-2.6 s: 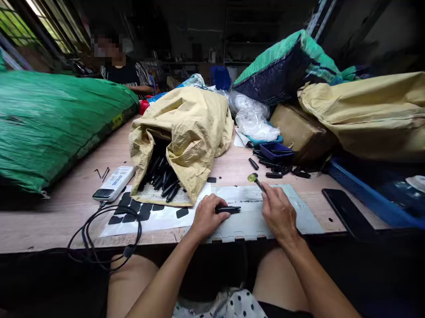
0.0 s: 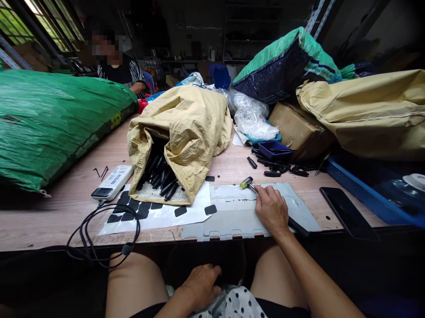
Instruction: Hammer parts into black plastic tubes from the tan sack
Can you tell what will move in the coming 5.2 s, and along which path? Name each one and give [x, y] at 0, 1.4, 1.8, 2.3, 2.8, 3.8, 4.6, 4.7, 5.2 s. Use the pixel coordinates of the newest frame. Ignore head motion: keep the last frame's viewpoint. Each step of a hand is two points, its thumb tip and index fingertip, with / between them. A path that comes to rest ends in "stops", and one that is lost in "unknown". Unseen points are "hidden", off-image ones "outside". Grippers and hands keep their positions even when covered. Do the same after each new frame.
small mallet with yellow head: [256, 191] [258, 189] [257, 191] [258, 187] [240, 229] [245, 213] [255, 192] stops
black plastic tube: hidden [220, 217] [219, 219] [218, 218] [219, 217] [218, 218] [219, 214] [219, 213] [232, 272]
left hand: [217, 295]/[223, 278] [222, 223]/[219, 217] [220, 224]/[219, 217] [219, 224]/[217, 217] [220, 223]/[218, 216] [219, 224]/[217, 217] [220, 217]/[219, 213] [219, 214]/[218, 216] [227, 269]/[228, 261]
right hand: [260, 195]/[255, 187] [260, 197]/[257, 187] [259, 196]/[257, 187] [262, 194]/[259, 185] [243, 238]/[236, 220] [250, 221]/[242, 204] [259, 196]/[254, 188] stops

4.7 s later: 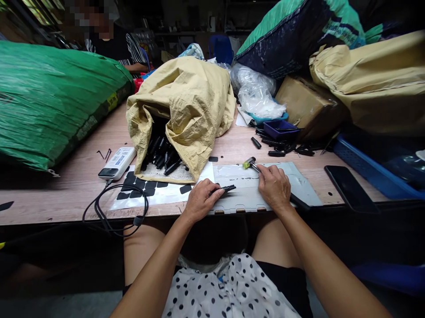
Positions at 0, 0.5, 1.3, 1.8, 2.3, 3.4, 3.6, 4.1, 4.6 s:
small mallet with yellow head: [258, 170] [258, 170] [258, 170] [258, 171] [257, 170] [258, 170] [258, 170] [258, 168] [235, 184]
black plastic tube: [222, 190] [235, 239] hidden hidden hidden hidden hidden hidden hidden
black plastic tube: hidden hidden hidden [161, 165] [225, 183] [225, 182] [225, 182] [226, 182] [222, 182]
left hand: [223, 190]/[222, 192] [231, 237]/[232, 230] [190, 193]/[192, 195] [168, 167]/[163, 168] [227, 186]/[227, 182] stops
right hand: [262, 175]/[258, 166] [262, 174]/[258, 166] [261, 174]/[258, 167] [261, 174]/[258, 167] [261, 173]/[258, 166] [262, 174]/[258, 166] [260, 174]/[258, 167] [259, 174]/[255, 164] [242, 190]/[231, 176]

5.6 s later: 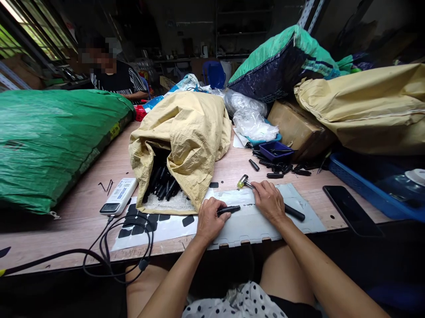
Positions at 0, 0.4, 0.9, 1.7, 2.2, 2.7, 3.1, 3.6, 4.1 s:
black plastic tube: [228, 209] [250, 295] hidden hidden hidden hidden hidden hidden hidden
black plastic tube: hidden hidden hidden hidden hidden hidden [182, 207] [229, 211] [229, 212]
left hand: [227, 212]/[226, 208] [243, 292]/[245, 282] [229, 282]/[232, 274] [205, 189]/[195, 185] [199, 191]/[201, 188] [192, 197]/[190, 191] [186, 211]/[184, 207] [228, 215]/[227, 208] [229, 215]/[228, 210]
right hand: [255, 189]/[251, 184] [254, 190]/[252, 185] [255, 190]/[252, 186] [254, 190]/[252, 185] [255, 190]/[252, 186] [254, 189]/[252, 186] [254, 189]/[252, 186] [254, 190]/[252, 186] [256, 199]/[249, 188]

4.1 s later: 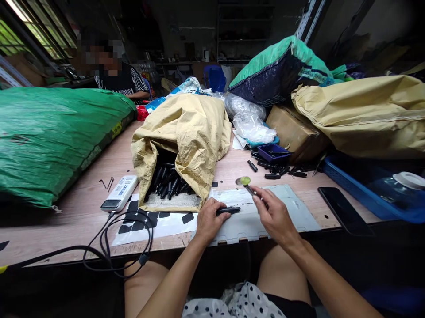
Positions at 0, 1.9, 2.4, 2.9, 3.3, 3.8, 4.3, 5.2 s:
black plastic tube: [228, 210] [233, 222] hidden hidden hidden hidden hidden hidden
black plastic tube: hidden hidden hidden hidden hidden hidden [218, 208] [227, 204]
left hand: [228, 213]/[227, 208] [234, 227]/[233, 223] unknown
right hand: [255, 196]/[248, 187] [255, 188]/[253, 185] stops

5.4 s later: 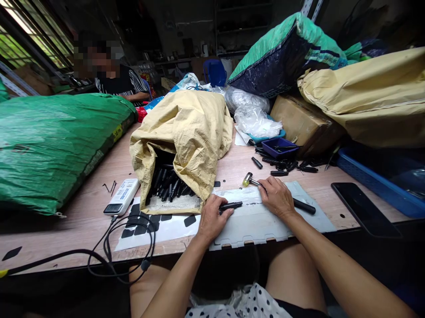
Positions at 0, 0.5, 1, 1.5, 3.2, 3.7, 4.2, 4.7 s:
small mallet with yellow head: [258, 185] [253, 195] [238, 212] [248, 205] [256, 188] stops
black plastic tube: hidden hidden hidden hidden hidden [173, 188] [189, 197] [230, 200]
left hand: [230, 208]/[229, 204] [230, 209]/[228, 204] [229, 208]/[227, 207] [230, 209]/[228, 205] [243, 298]/[248, 294] [176, 187]/[173, 186] [194, 199]/[190, 196] [231, 202]/[230, 198]
right hand: [260, 186]/[258, 183] [257, 199]/[250, 190] [244, 216]/[232, 203] [254, 210]/[244, 197] [258, 191]/[255, 187] stops

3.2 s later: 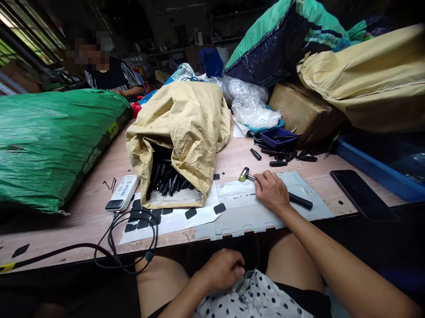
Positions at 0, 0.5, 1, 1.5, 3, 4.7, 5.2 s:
small mallet with yellow head: [255, 179] [255, 179] [254, 179] [254, 178] [248, 193] [252, 178] [252, 177]
black plastic tube: hidden [172, 182] [188, 191] [229, 192] [229, 192] hidden hidden
left hand: [244, 283]/[249, 279] [175, 181]/[172, 181] [193, 192]/[189, 190] [230, 194]/[229, 190] [232, 195]/[230, 191] [242, 267]/[243, 257] [178, 186]/[178, 188]
right hand: [257, 182]/[254, 178] [256, 182]/[254, 178] [256, 182]/[254, 178] [257, 182]/[254, 178] [254, 196]/[243, 184] [254, 180]/[252, 176] [254, 180]/[252, 176]

